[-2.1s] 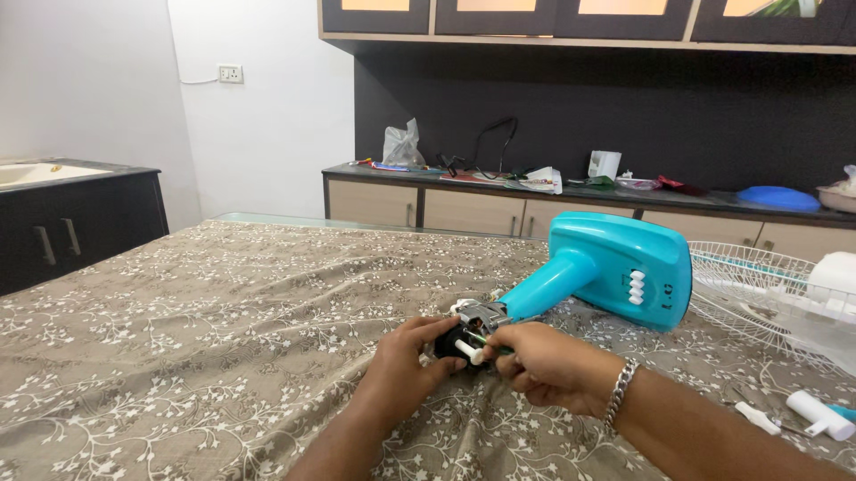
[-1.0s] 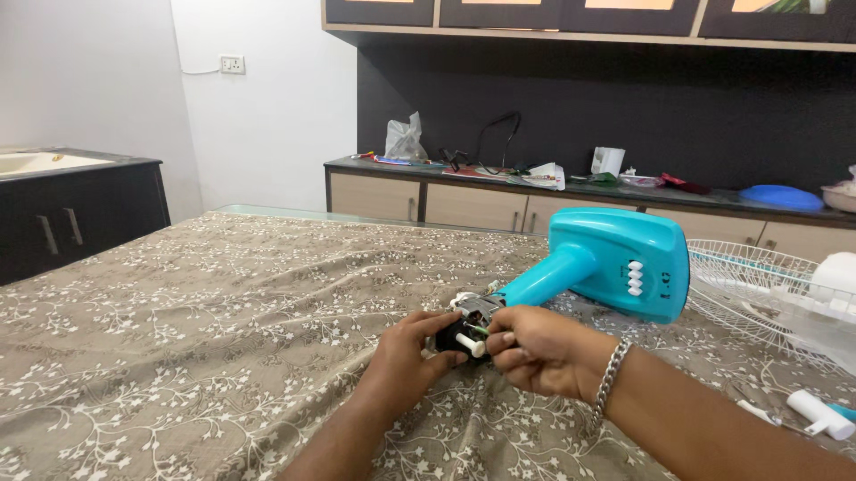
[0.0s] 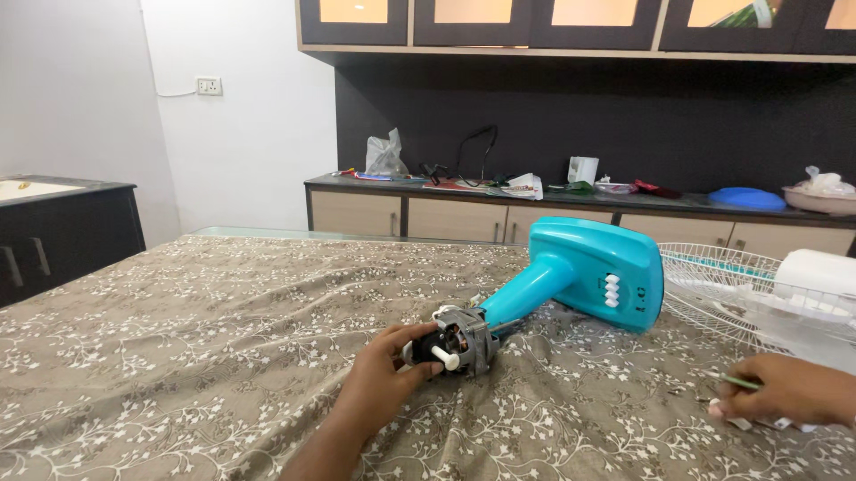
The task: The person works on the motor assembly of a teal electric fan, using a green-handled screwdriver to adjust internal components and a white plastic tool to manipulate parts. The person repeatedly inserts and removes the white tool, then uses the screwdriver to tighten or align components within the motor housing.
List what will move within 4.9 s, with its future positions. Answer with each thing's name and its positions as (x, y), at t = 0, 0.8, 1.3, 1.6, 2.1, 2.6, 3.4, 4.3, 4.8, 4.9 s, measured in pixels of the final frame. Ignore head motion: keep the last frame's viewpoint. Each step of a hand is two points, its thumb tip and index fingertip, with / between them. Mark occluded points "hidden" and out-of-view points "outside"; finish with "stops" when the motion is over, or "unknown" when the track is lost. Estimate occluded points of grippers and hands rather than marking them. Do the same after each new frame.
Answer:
green-handled screwdriver: (742, 383) (745, 372) (721, 380) (713, 381) (728, 343) (691, 353) (484, 359) (465, 367) stops
small white plastic knob: (740, 422) (740, 422) (719, 414) (683, 385) (675, 391) stops
left hand: (440, 369)/(440, 325) (442, 368)/(442, 327) (443, 376)/(443, 329) (440, 374)/(442, 330) (441, 370)/(441, 330) (440, 368)/(440, 328) (436, 393)/(441, 327) (423, 374)/(417, 328) (422, 385)/(427, 329) (422, 387)/(427, 324)
right hand: (714, 407)/(740, 408) (729, 390)/(732, 386) (710, 395)/(722, 397) (704, 395)/(716, 400) (700, 355)/(710, 355) (676, 363)/(680, 369) (458, 382)/(463, 380) (439, 371)/(432, 372) stops

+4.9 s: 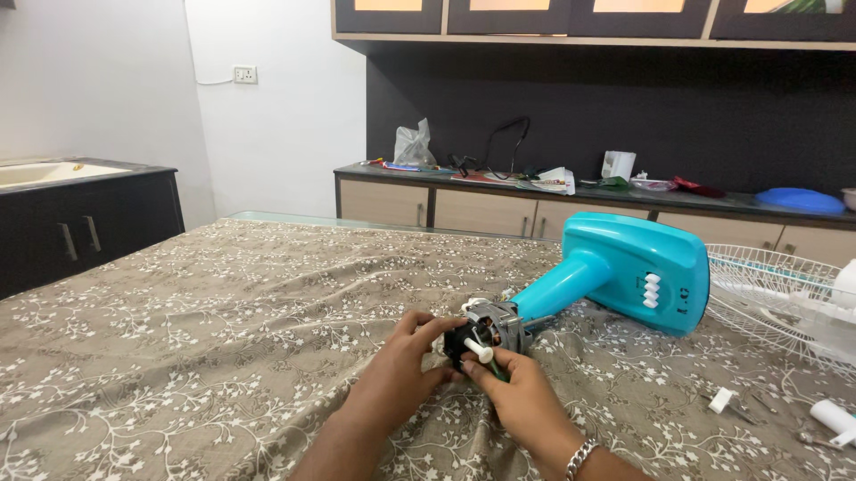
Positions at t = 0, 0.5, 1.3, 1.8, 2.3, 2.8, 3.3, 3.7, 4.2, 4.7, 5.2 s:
green-handled screwdriver: (496, 365) (490, 367) (501, 365) (512, 389) (504, 393) (488, 385) (484, 383) (489, 393) (496, 396) (497, 397) (478, 388)
left hand: (457, 380)/(464, 317) (445, 374)/(459, 321) (465, 385)/(469, 329) (458, 373)/(460, 360) (459, 376)/(462, 357) (459, 375)/(463, 355) (459, 374)/(464, 354) (459, 376)/(462, 353) (456, 386)/(459, 308) (460, 387)/(467, 319) (464, 392)/(464, 322)
right hand: (469, 366)/(460, 363) (464, 366)/(464, 366) (480, 364)/(478, 368) (491, 391)/(494, 370) (491, 392)/(510, 394) (493, 390)/(511, 396) (495, 388)/(513, 406) (490, 397)/(508, 406) (495, 405)/(515, 404) (484, 400)/(496, 395) (484, 385)/(477, 404)

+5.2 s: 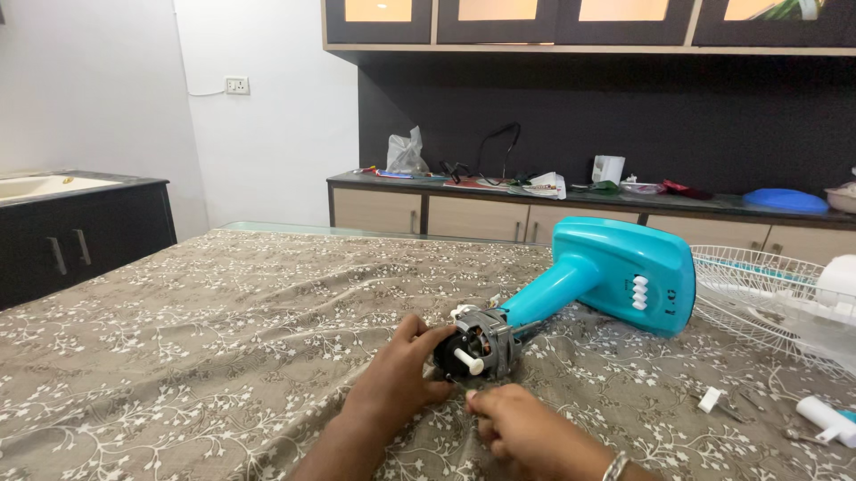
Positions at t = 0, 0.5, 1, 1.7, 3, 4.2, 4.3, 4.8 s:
green-handled screwdriver: (469, 391) (474, 390) (482, 400) (589, 373) (512, 347) (496, 415) (495, 415) (474, 399)
left hand: (454, 396)/(453, 326) (457, 396)/(456, 323) (456, 397)/(458, 327) (338, 355)/(315, 333) (449, 418)/(447, 323) (458, 399)/(452, 336) (458, 399)/(452, 337) (450, 396)/(454, 334)
right hand: (475, 388)/(469, 407) (488, 397)/(500, 403) (484, 389)/(483, 411) (566, 388)/(581, 367) (501, 357)/(493, 331) (487, 422)/(486, 402) (486, 422)/(486, 400) (478, 396)/(465, 418)

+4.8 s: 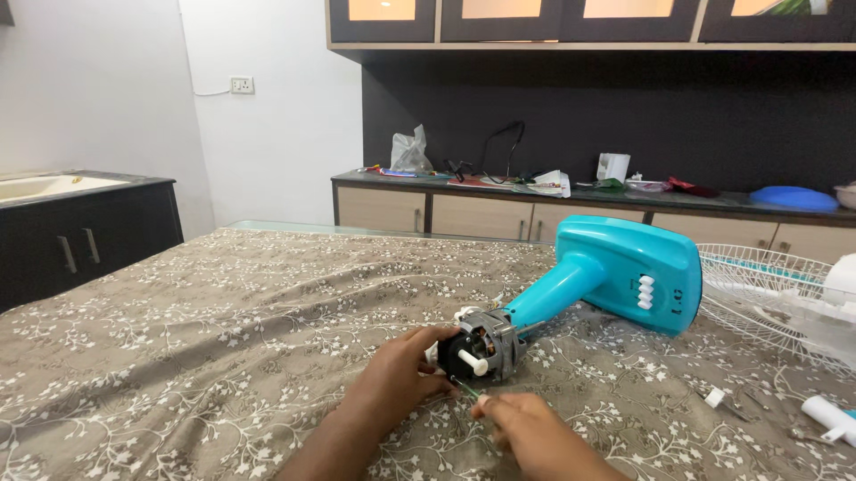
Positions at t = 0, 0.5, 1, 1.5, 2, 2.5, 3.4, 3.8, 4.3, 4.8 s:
green-handled screwdriver: (477, 398) (489, 406) (476, 401) (473, 404) (481, 400) (467, 395) (568, 372) (655, 395) (664, 405) (679, 419)
left hand: (455, 395)/(458, 334) (453, 395)/(454, 337) (445, 391)/(452, 336) (441, 392)/(451, 335) (442, 389)/(452, 335) (444, 389)/(452, 332) (450, 391)/(451, 334) (443, 370)/(445, 340) (445, 349)/(450, 333) (434, 344)/(442, 343)
right hand: (482, 396)/(469, 417) (488, 416)/(495, 417) (481, 402)/(474, 418) (483, 413)/(493, 425) (476, 396)/(479, 410) (472, 405)/(473, 424) (573, 377)/(570, 377) (646, 399)/(661, 384) (628, 399)/(656, 394) (615, 335)/(648, 324)

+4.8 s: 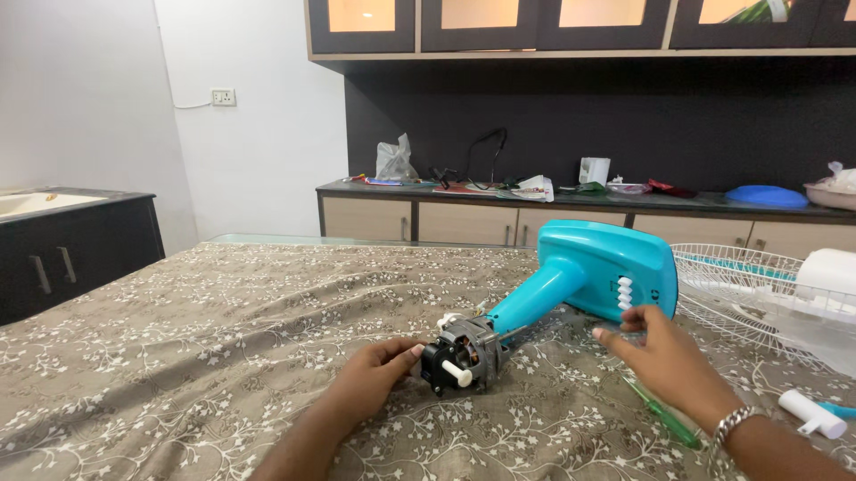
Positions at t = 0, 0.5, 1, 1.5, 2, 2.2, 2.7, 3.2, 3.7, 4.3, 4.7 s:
teal fan base with neck: (590, 277) (590, 277) (590, 277) (590, 277) (590, 277) (590, 277) (571, 260) (429, 254) (399, 269) (396, 268) (380, 265)
grey and black fan motor assembly: (463, 355) (464, 361) (463, 360) (457, 358) (460, 359) (457, 360) (466, 363) (490, 382) (471, 387) stops
left hand: (418, 351)/(426, 350) (416, 350)/(427, 359) (414, 350)/(422, 359) (412, 353)/(417, 358) (419, 356)/(424, 358) (436, 380)/(426, 349) (454, 405)/(437, 365) (502, 439)/(456, 393) (395, 306)/(386, 327) (396, 278)/(389, 305) (411, 287)/(392, 286)
right hand: (596, 336)/(628, 324) (585, 323)/(616, 318) (536, 376)/(558, 369) (537, 390)/(556, 387) (537, 353)/(561, 351) (537, 302)/(554, 313) (518, 270)/(527, 286) (441, 259)/(446, 279) (413, 288)/(427, 275) (460, 336)/(468, 323) (444, 399)/(454, 345)

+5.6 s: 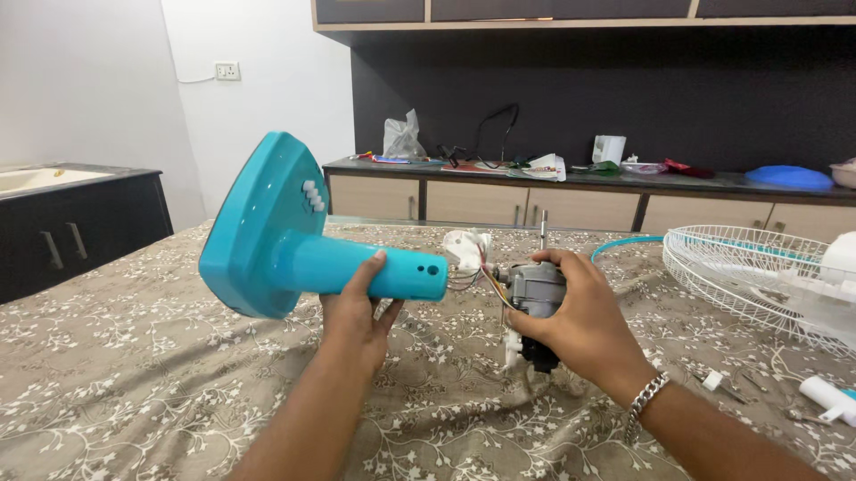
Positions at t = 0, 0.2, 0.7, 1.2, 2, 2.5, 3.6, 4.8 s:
teal fan base with neck: (294, 247) (302, 271) (302, 275) (342, 285) (334, 276) (334, 276) (354, 257) (301, 277)
grey and black fan motor assembly: (538, 310) (538, 311) (536, 330) (535, 337) (542, 335) (553, 361) (552, 366) (554, 357)
left hand: (382, 258)/(345, 256) (381, 281)/(354, 278) (373, 280)/(363, 284) (395, 316)/(299, 330) (460, 321)/(437, 303) (412, 291)/(364, 269) (395, 254)/(361, 270) (374, 277)/(309, 297)
right hand: (508, 319)/(536, 259) (509, 320)/(535, 259) (513, 337)/(535, 279) (514, 338)/(535, 289) (518, 342)/(528, 286) (518, 358)/(521, 321) (542, 365)/(506, 315) (538, 364)/(521, 299)

